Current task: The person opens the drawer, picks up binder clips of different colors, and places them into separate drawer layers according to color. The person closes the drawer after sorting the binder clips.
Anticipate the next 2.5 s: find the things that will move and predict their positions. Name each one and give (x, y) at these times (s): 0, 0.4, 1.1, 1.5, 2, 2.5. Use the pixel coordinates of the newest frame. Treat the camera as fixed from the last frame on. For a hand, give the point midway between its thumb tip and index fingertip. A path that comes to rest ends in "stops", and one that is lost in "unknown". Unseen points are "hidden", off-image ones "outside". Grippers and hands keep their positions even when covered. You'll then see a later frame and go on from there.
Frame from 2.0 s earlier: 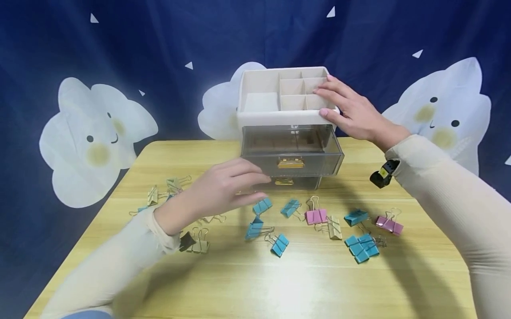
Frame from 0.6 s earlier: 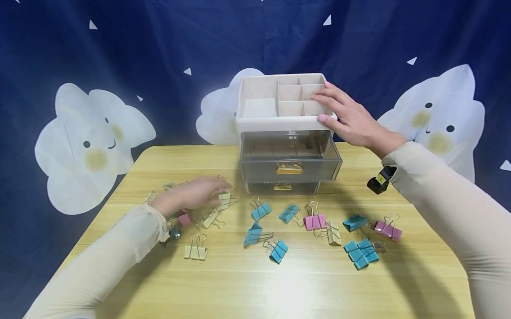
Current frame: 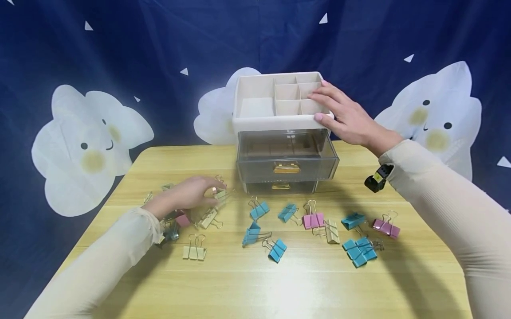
yellow binder clip: (221, 196) (216, 182) (216, 154) (233, 141) (259, 132) (272, 144)
left hand: (221, 197) (213, 183) (220, 156) (240, 145) (264, 137) (273, 151)

